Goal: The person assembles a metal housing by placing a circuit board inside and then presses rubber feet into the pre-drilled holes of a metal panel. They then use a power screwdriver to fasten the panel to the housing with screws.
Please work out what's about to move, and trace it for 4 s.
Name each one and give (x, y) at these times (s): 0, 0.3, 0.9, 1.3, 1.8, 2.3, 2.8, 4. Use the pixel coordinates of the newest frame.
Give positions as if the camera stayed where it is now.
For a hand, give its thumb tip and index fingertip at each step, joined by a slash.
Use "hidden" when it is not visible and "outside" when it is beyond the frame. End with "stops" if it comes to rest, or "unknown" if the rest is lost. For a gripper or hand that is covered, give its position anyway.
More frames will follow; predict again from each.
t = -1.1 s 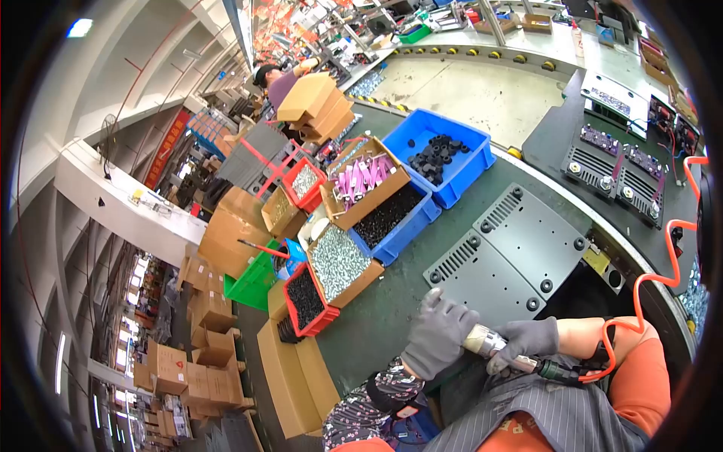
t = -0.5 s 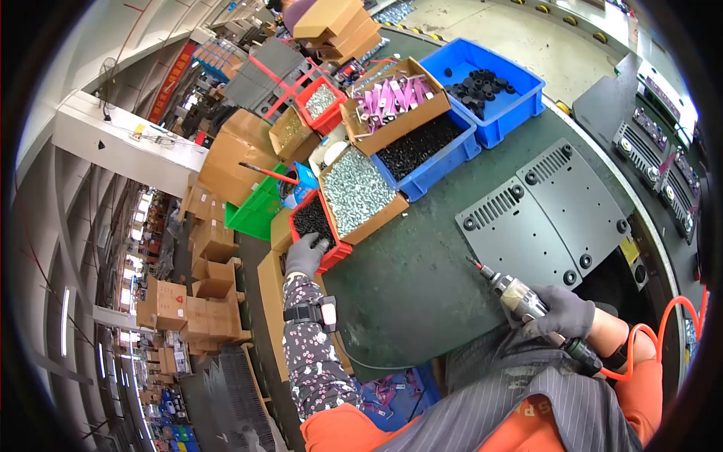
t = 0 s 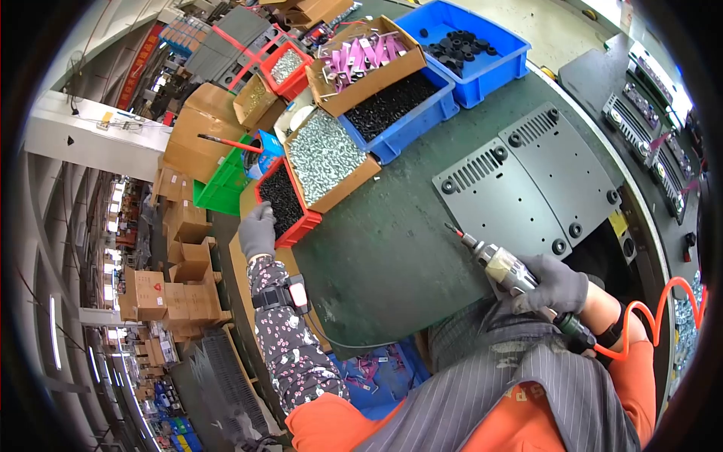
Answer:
pneumatic power screwdriver: (514, 277) (514, 277) (580, 319) (608, 335) (615, 339) (610, 332) (602, 317) (597, 320)
small black screw: hidden hidden hidden (572, 265) (589, 269) (590, 271) (582, 255) (565, 263)
left hand: (270, 209)/(270, 204) (262, 207)/(264, 204) (482, 231)/(493, 258) (567, 240)/(559, 275) (589, 246)/(579, 276) (589, 247)/(578, 265) (490, 213)/(500, 190) (495, 230)/(507, 225)
right hand: (514, 310)/(505, 281) (516, 308)/(507, 285) (583, 363)/(573, 323) (604, 382)/(603, 337) (613, 378)/(610, 341) (608, 370)/(608, 328) (599, 348)/(598, 314) (598, 357)/(594, 317)

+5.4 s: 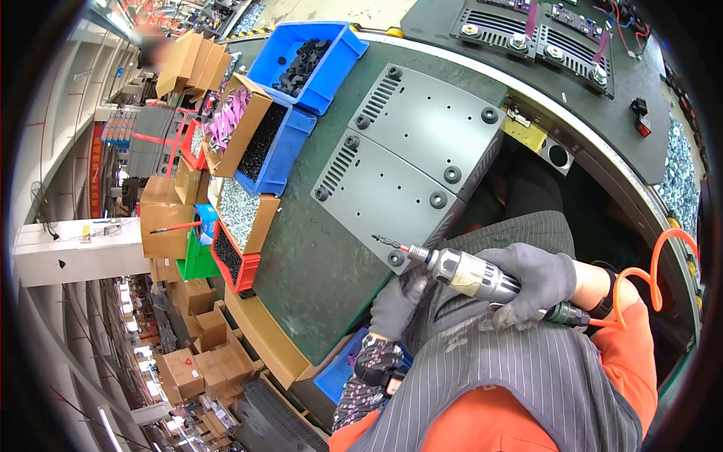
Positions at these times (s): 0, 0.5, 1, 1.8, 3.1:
pneumatic power screwdriver: (477, 277) (519, 241) (464, 238) (463, 233) (572, 150)
grey vented metal panel with rubber feet: (382, 201) (353, 219) (343, 195) (337, 192) (331, 198)
small black screw: (377, 237) (396, 170) (361, 191) (354, 187) hidden
left hand: (427, 283)/(416, 279) (358, 255)/(330, 259) (358, 220)/(329, 216) (352, 223)/(326, 215) (305, 297)/(285, 292)
right hand: (496, 326)/(471, 278) (541, 306)/(506, 247) (487, 295)/(468, 246) (486, 294)/(471, 237) (502, 159)/(487, 172)

